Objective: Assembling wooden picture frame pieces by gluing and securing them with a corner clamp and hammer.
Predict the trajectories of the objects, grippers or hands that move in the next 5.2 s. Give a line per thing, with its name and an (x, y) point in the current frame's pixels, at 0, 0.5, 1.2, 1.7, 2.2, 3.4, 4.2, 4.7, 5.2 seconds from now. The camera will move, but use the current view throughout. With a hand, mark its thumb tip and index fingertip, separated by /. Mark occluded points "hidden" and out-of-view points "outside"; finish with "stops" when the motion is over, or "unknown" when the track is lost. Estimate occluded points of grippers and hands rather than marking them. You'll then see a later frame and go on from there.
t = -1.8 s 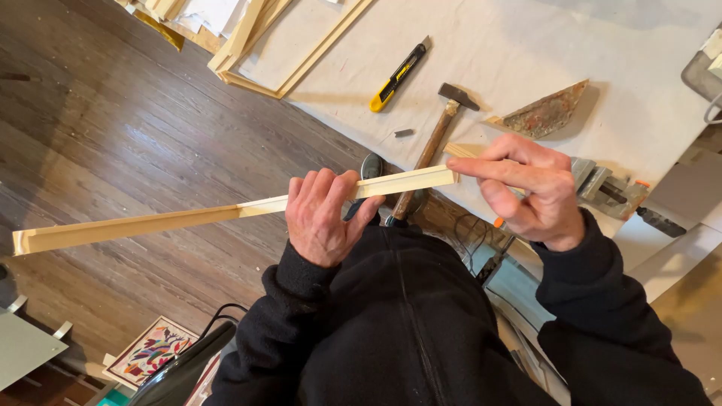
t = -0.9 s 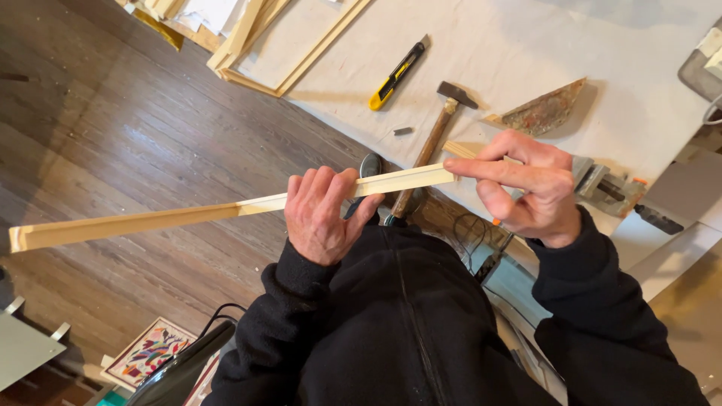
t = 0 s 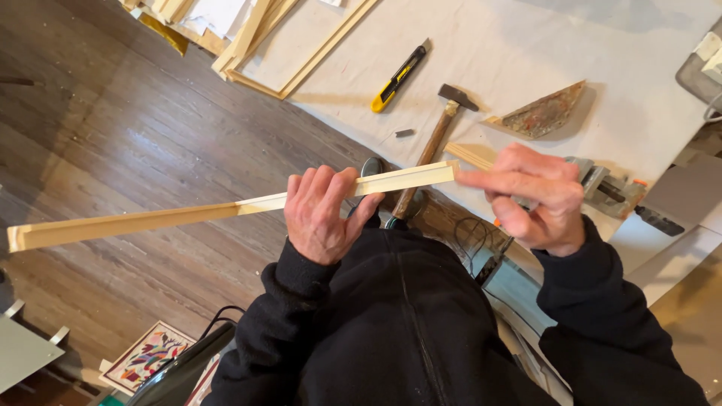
L-shaped wooden frame half: (269, 203) (268, 205) (170, 295) (253, 256) (239, 220) (248, 230) (245, 227) stops
left hand: (381, 194)/(357, 177) (379, 196)/(354, 178) (145, 312)/(206, 244) (21, 286)/(115, 290) (373, 224)/(351, 187) (381, 205)/(406, 161) stops
right hand: (500, 185)/(470, 176) (506, 192)/(466, 167) (477, 147)/(472, 100) (422, 175)/(432, 85) (415, 184)/(467, 109) (484, 189)/(459, 171) (479, 188)/(455, 168) (487, 186)/(463, 166) (490, 186)/(465, 171)

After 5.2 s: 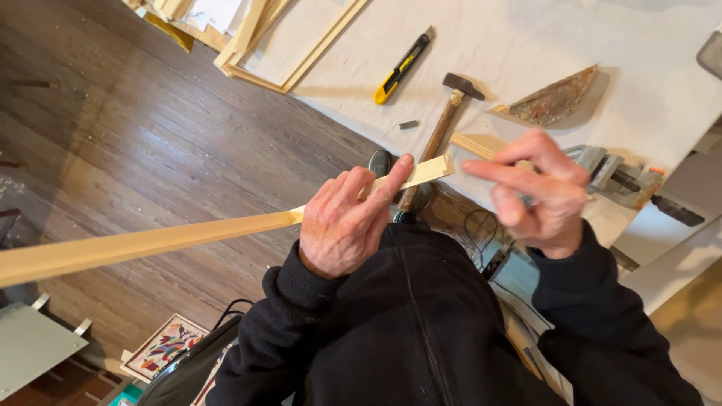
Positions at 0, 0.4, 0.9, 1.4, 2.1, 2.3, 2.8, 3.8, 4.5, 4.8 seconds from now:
L-shaped wooden frame half: (246, 226) (248, 223) (248, 221) (248, 223) (286, 189) (370, 169) (605, 101) (632, 62) stops
L-shaped wooden frame half: (316, 53) (316, 53) (316, 53) (316, 53) (316, 53) (316, 53) (316, 53) (316, 53) (277, 130) (261, 156)
left hand: (384, 206)/(407, 157) (388, 206)/(411, 159) (392, 203)/(416, 158) (392, 204)/(417, 158) (440, 225)/(464, 205) (488, 249)/(518, 250) (490, 235)/(533, 223) (362, 43)/outside (350, 130)/(366, 96) (347, 164)/(364, 128)
right hand: (496, 183)/(468, 169) (494, 176)/(464, 162) (501, 176)/(469, 158) (514, 185)/(476, 156) (502, 149)/(481, 110) (468, 179)/(462, 132) (653, 153)/(700, 120) (653, 131)/(676, 112) (502, 138)/(485, 112) (487, 146)/(466, 120)

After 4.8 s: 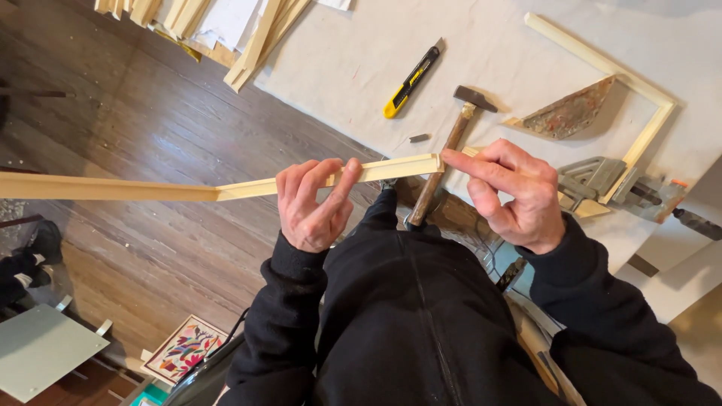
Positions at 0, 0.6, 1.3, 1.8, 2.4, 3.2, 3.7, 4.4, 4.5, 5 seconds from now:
L-shaped wooden frame half: (259, 187) (257, 193) (255, 192) (257, 193) (253, 194) (255, 191) (249, 192) (266, 207) (271, 211) (250, 162)
left hand: (342, 193)/(354, 161) (343, 203)/(357, 172) (344, 208)/(358, 175) (342, 209)/(356, 175) (340, 208)/(355, 176) (343, 209)/(355, 176) (336, 204)/(350, 174) (123, 231)/(96, 190) (131, 223)/(104, 181) (252, 249)/(229, 251)
right hand: (475, 176)/(452, 151) (492, 189)/(466, 178) (485, 188)/(462, 168) (481, 191)/(457, 169) (491, 195)/(466, 172) (507, 211)/(471, 188) (511, 211)/(471, 188) (476, 149)/(491, 73) (474, 163)/(487, 70) (453, 158)/(503, 76)

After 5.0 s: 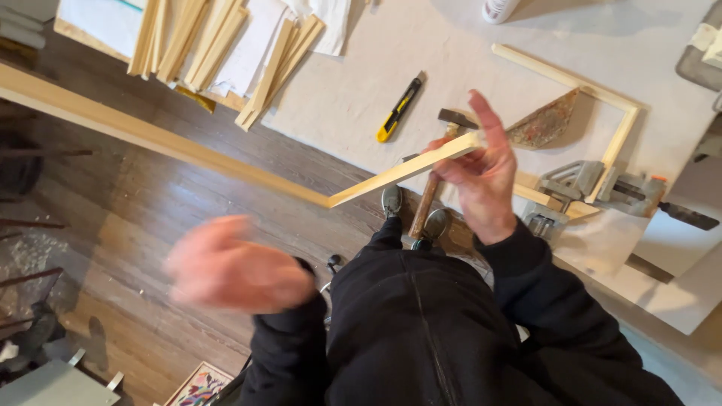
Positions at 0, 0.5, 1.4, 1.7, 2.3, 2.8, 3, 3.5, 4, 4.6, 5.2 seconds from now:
L-shaped wooden frame half: (259, 178) (257, 233) (261, 246) (262, 245) (262, 243) (260, 241) (259, 240) (258, 241) (260, 237) stops
left hand: (267, 234)/(248, 231) (386, 217)/(409, 184) (382, 223)/(402, 193) (382, 222)/(402, 195) (384, 222)/(403, 195) (381, 221)/(401, 191) stops
right hand: (438, 161)/(475, 93) (441, 197)/(462, 138) (478, 200)/(454, 190) (471, 191)/(448, 177) (472, 193)/(450, 177) (484, 201)/(454, 184) (482, 204)/(450, 185) (477, 207)/(442, 179) (482, 210)/(448, 176) (480, 198)/(446, 174) (495, 195)/(456, 168)

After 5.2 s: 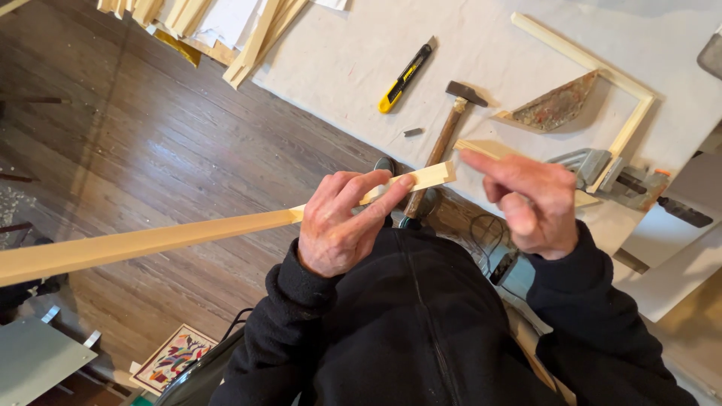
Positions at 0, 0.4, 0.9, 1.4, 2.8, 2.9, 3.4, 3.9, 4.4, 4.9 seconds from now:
L-shaped wooden frame half: (244, 223) (246, 215) (259, 216) (374, 136) (559, 231) (541, 225) (521, 219) (538, 199) (525, 183) (541, 185)
wooden-handled hammer: (441, 144) (441, 144) (441, 144) (441, 144) (441, 144) (444, 147) (424, 130) (406, 123) (412, 124) (413, 127)
paint-stained triangular board: (557, 105) (557, 105) (557, 105) (557, 105) (557, 105) (557, 105) (557, 105) (557, 105) (557, 105) (572, 144)
left hand: (381, 208)/(409, 178) (380, 200)/(408, 173) (402, 176)/(426, 165) (404, 163)/(429, 139) (426, 118)/(424, 94) (444, 151)/(442, 121) (425, 141)/(428, 128) (416, 132)/(413, 114) (420, 139)/(417, 119) (563, 143)/(578, 123)
right hand: (512, 190)/(469, 156) (530, 196)/(491, 173) (450, 217)/(455, 198) (455, 245)/(458, 224) (600, 247)/(624, 236) (581, 243)/(596, 234) (566, 237)/(586, 222) (573, 220)/(595, 202) (557, 202)/(570, 183) (645, 234)/(671, 218)

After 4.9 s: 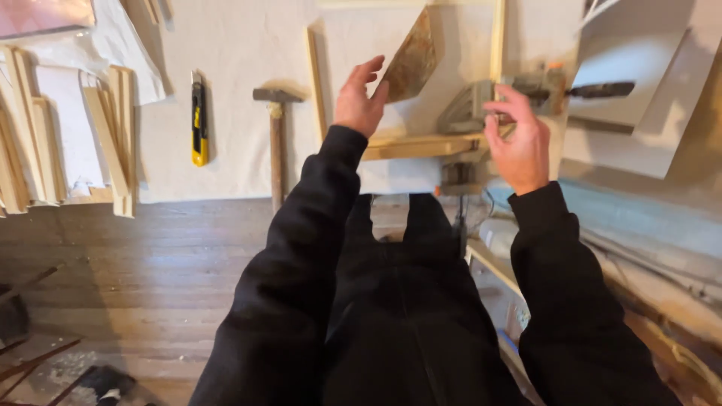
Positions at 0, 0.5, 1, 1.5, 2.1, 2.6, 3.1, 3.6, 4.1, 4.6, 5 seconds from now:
L-shaped wooden frame half: (499, 34) (508, 28) (511, 29) (510, 24) (516, 21) stops
L-shaped wooden frame half: (389, 140) (389, 140) (389, 140) (389, 140) (389, 140) (378, 124) (381, 128) (382, 127) (400, 124) (391, 126) (391, 126)
paint-stained triangular board: (411, 62) (454, 82) (475, 87) (474, 87) (478, 89) (472, 94) (470, 101) (466, 101) (472, 101) (474, 99) (476, 90)
short straight wooden strip: (412, 150) (412, 150) (412, 150) (412, 150) (412, 150) (407, 143) (413, 147) (414, 144) (424, 143) (434, 140) (434, 140)
left hand: (382, 79)/(378, 54) (448, 96)/(450, 53) (469, 87)/(479, 50) (468, 89)/(479, 54) (469, 92)/(472, 62) (394, 143)/(415, 121) (393, 148)/(417, 123) (393, 147)/(416, 123) (406, 146)/(425, 132) (449, 149)/(471, 131) (474, 146)/(496, 127)
right hand: (488, 116)/(493, 89) (507, 59)/(535, 7) (513, 51)/(540, 5) (516, 52)/(539, 6) (523, 50)/(546, 1) (491, 102)/(478, 54) (489, 102)/(464, 56) (482, 105)/(454, 60) (488, 103)/(478, 64) (498, 88)/(487, 65) (507, 91)/(500, 73)

